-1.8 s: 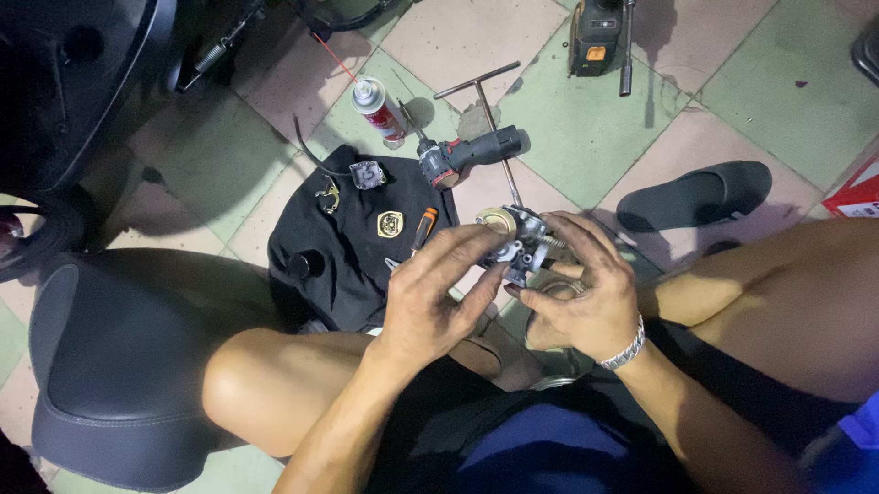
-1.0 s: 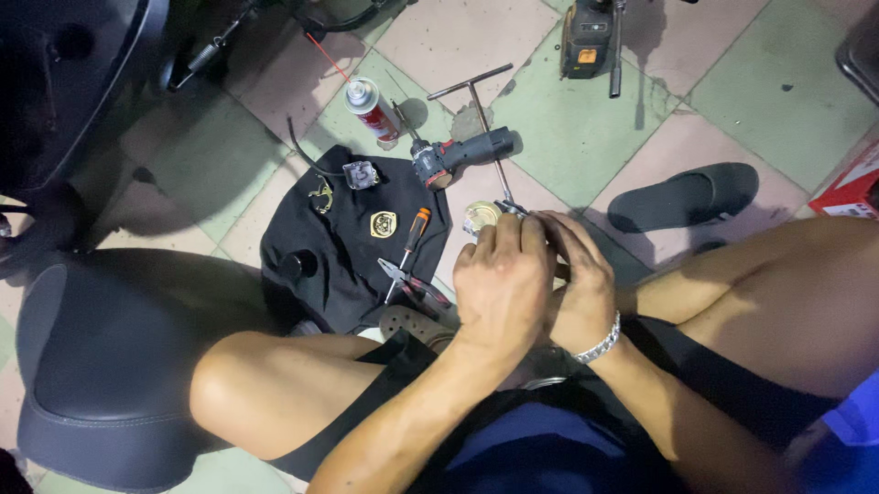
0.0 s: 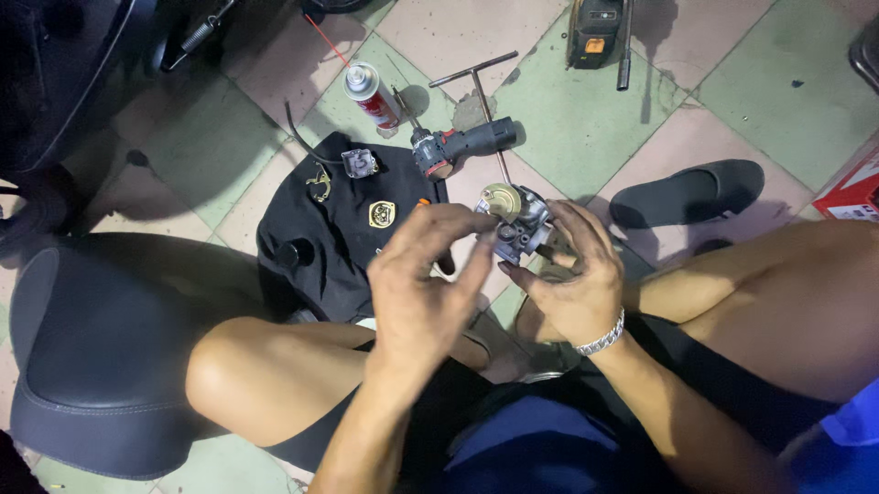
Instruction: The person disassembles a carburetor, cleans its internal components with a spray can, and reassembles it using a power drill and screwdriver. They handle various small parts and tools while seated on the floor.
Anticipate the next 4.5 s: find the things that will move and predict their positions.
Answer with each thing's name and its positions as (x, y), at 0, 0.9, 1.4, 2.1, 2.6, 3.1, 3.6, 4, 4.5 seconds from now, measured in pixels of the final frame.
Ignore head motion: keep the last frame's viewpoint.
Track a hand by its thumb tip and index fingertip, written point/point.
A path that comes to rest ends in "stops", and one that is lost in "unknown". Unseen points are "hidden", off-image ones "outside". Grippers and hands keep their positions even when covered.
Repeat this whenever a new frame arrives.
silver carburetor body with brass cap: (515, 222) (510, 230) (508, 230) (506, 229) (532, 217) (543, 210) (531, 229) (532, 235) (553, 239)
small metal spring: hidden hidden hidden hidden hidden hidden (456, 220) (517, 246) (552, 251)
left hand: (486, 241)/(487, 222) (496, 245)/(491, 220) (497, 250)/(494, 225) (447, 248)/(448, 209) (396, 215)/(406, 210) (492, 232)/(476, 236) (458, 228)/(455, 225) (519, 257)/(512, 236) (552, 263)/(543, 242)
right hand: (512, 266)/(549, 205) (508, 272)/(541, 205) (509, 272)/(540, 205) (506, 273)/(541, 206) (528, 262)/(562, 203) (539, 254)/(578, 195) (525, 269)/(567, 217) (530, 276)/(565, 222) (552, 276)/(588, 228)

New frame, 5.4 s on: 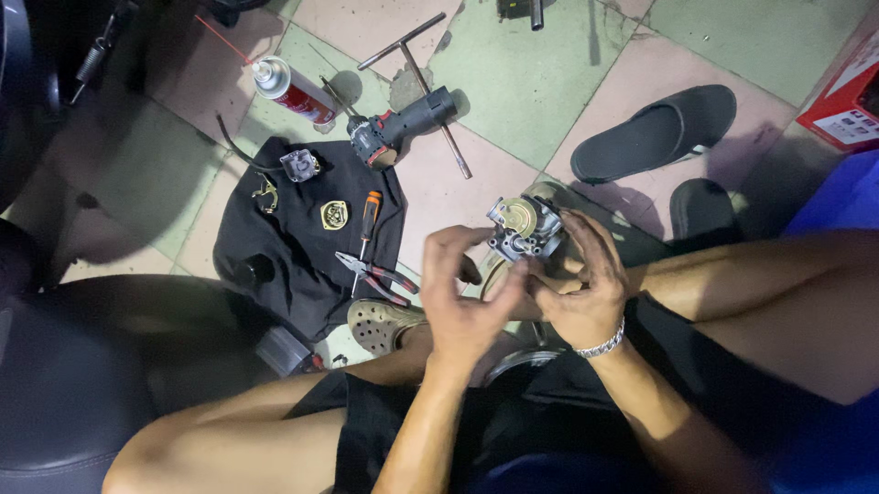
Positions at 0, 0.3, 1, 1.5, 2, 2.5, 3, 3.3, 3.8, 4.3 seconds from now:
silver carburetor body with brass cap: (525, 229) (526, 230) (524, 232) (522, 234) (519, 234) (515, 232) (516, 232) (515, 233) (511, 233) (506, 236)
small silver valve cover: hidden (441, 247) (453, 238) (463, 236) (476, 241) (516, 251) (518, 254) (518, 255) hidden hidden
left hand: (513, 270)/(484, 240) (437, 249)/(434, 225) (439, 240)/(445, 231) (445, 246)/(453, 224) (459, 252)/(467, 230) (515, 268)/(507, 237) (513, 273)/(510, 244) (513, 278)/(510, 250) (505, 278)/(508, 246) (502, 280)/(503, 246)
right hand: (530, 266)/(561, 213) (519, 271)/(561, 213) (519, 273)/(561, 216) (519, 276)/(557, 217) (516, 276)/(555, 216) (527, 274)/(553, 218) (520, 279)/(551, 218) (520, 277)/(551, 220) (522, 280)/(546, 219) (509, 282)/(539, 223)

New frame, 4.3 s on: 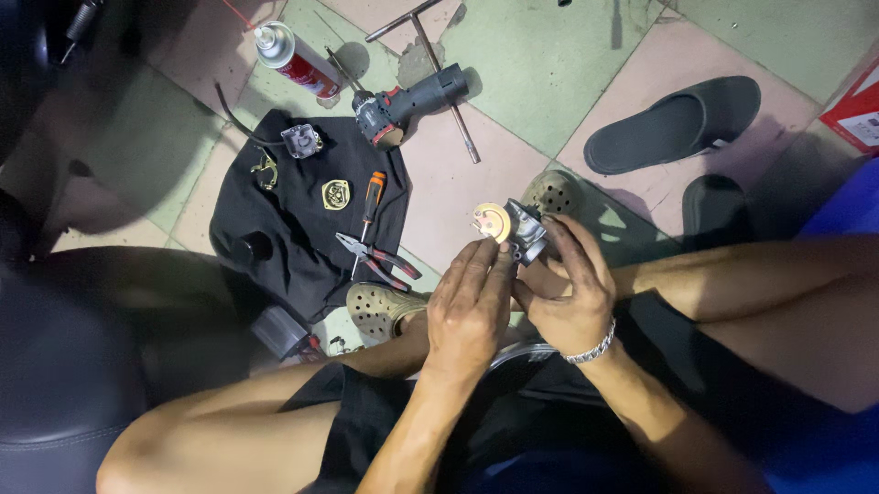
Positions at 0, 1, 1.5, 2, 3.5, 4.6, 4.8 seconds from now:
silver carburetor body with brass cap: (510, 231) (498, 242) (487, 240) (490, 239) (490, 242) (477, 233) (459, 217)
left hand: (504, 275)/(506, 241) (497, 264)/(454, 240) (490, 260)/(484, 229) (497, 265)/(482, 225) (492, 272)/(482, 225) (478, 258)/(470, 220) (454, 240)/(442, 200)
right hand: (510, 277)/(543, 219) (504, 282)/(539, 227) (489, 287)/(515, 239) (490, 287)/(504, 247) (485, 292)/(498, 251) (478, 282)/(488, 243) (461, 281)/(462, 224)

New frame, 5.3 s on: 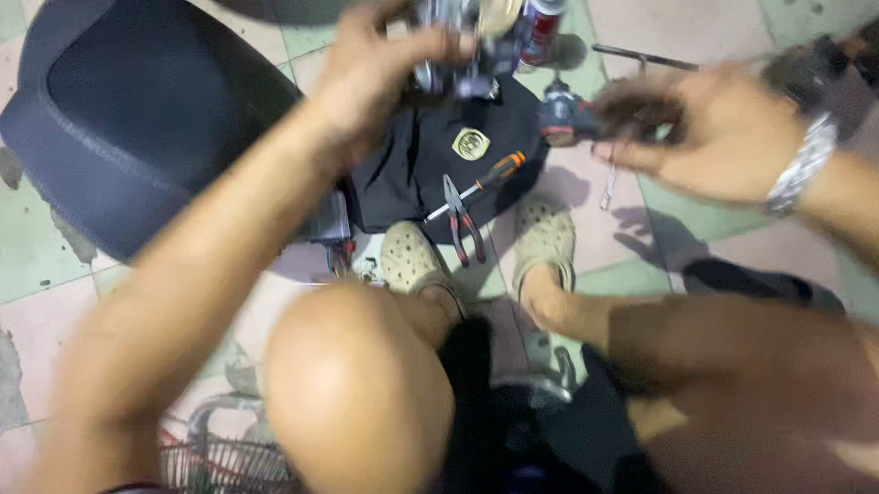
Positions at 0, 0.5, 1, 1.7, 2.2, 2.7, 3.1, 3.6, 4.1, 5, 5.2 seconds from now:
silver carburetor body with brass cap: (470, 41) (415, 148) (418, 143) (421, 145) (421, 147) (423, 149) (421, 148) (424, 147) (424, 148) (427, 145) (435, 139)
small metal screw: hidden hidden hidden hidden hidden hidden hidden hidden hidden (459, 133) (437, 131)
left hand: (458, 49)/(455, 13) (407, 154)/(401, 145) (412, 148)/(407, 144) (416, 151)/(410, 145) (417, 154)/(412, 147) (421, 154)/(412, 147) (420, 153)/(412, 146) (424, 154)/(414, 147) (423, 153)/(416, 146) (426, 153)/(415, 140) (435, 152)/(422, 134)
right hand: (606, 155)/(601, 114) (488, 149)/(486, 138) (467, 139)/(472, 133) (479, 119)/(476, 106) (481, 132)/(473, 123) (479, 141)/(480, 133) (484, 131)/(479, 121) (483, 130)/(470, 125) (482, 133)/(471, 125) (465, 137)/(461, 122) (447, 131)/(443, 124)

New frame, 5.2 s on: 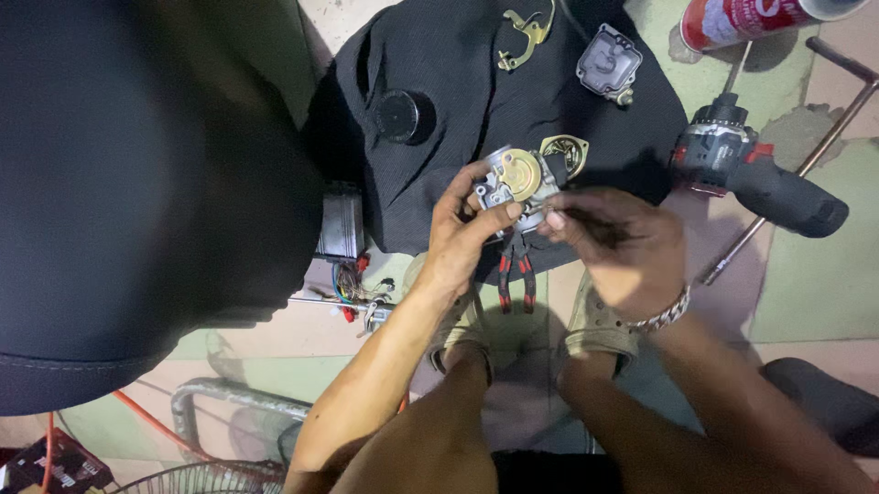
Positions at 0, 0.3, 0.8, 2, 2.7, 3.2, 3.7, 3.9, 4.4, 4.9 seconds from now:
silver carburetor body with brass cap: (518, 187) (522, 189) (522, 194) (528, 202) (528, 201) (527, 201) (528, 202) (527, 201) (525, 200) (519, 196)
small metal screw: (540, 209) (535, 216) (530, 222) (538, 235) (534, 231) (534, 233) (532, 233) (533, 233) (529, 228) hidden
left hand: (514, 211)/(500, 163) (519, 214)/(498, 165) (516, 221)/(500, 172) (528, 237)/(513, 172) (519, 232)/(508, 175) (520, 230)/(507, 174) (518, 231)/(507, 179) (520, 233)/(507, 177) (515, 226)/(505, 176) (504, 216)/(506, 175)
right hand: (554, 219)/(551, 201) (555, 241)/(552, 223) (542, 253)/(542, 234) (549, 240)/(548, 233) (544, 237)/(539, 231) (540, 235)/(538, 218) (539, 235)/(541, 224) (541, 236)/(542, 224) (539, 232)/(538, 221) (703, 207)/(759, 150)

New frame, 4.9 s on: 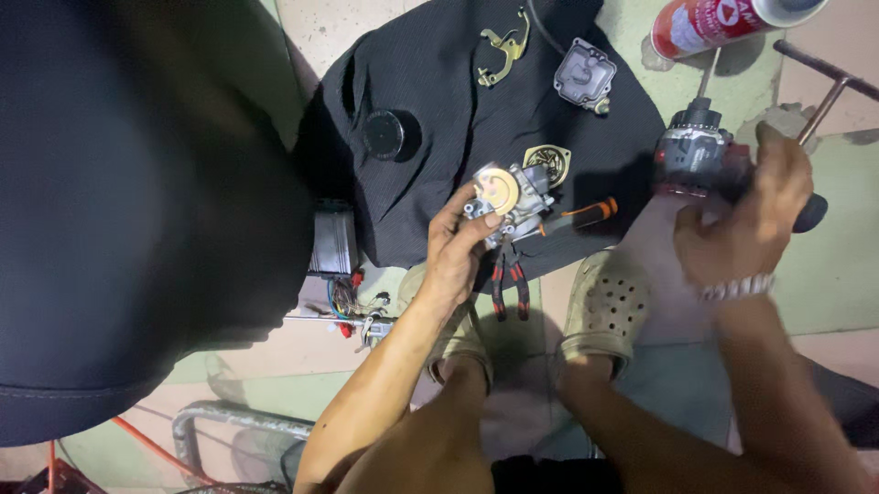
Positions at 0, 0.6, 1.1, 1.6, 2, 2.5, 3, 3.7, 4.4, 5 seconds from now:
silver carburetor body with brass cap: (508, 200) (502, 187) (490, 168) (490, 169) (489, 170) (485, 171) (482, 174) (482, 179) (482, 180) (470, 178)
gray and red cordless drill: (720, 167) (828, 326) (730, 370) (718, 356) (727, 345) (663, 372) (648, 376) (643, 368) (639, 369) (664, 345)
left hand: (494, 220)/(495, 181) (494, 206)/(484, 164) (487, 193)/(465, 149) (488, 195)/(465, 150) (486, 199)/(464, 149) (492, 202)/(462, 149) (492, 205)/(459, 154) (490, 210)/(461, 158) (490, 212)/(463, 161) (471, 197)/(445, 178)
right hand: (688, 204)/(738, 146) (699, 323)/(724, 259) (677, 379)/(668, 339) (686, 394)/(669, 368) (652, 370)/(655, 346) (647, 407)/(662, 319) (600, 405)/(582, 371) (638, 409)/(642, 306) (600, 399)/(624, 312) (639, 376)/(649, 313)

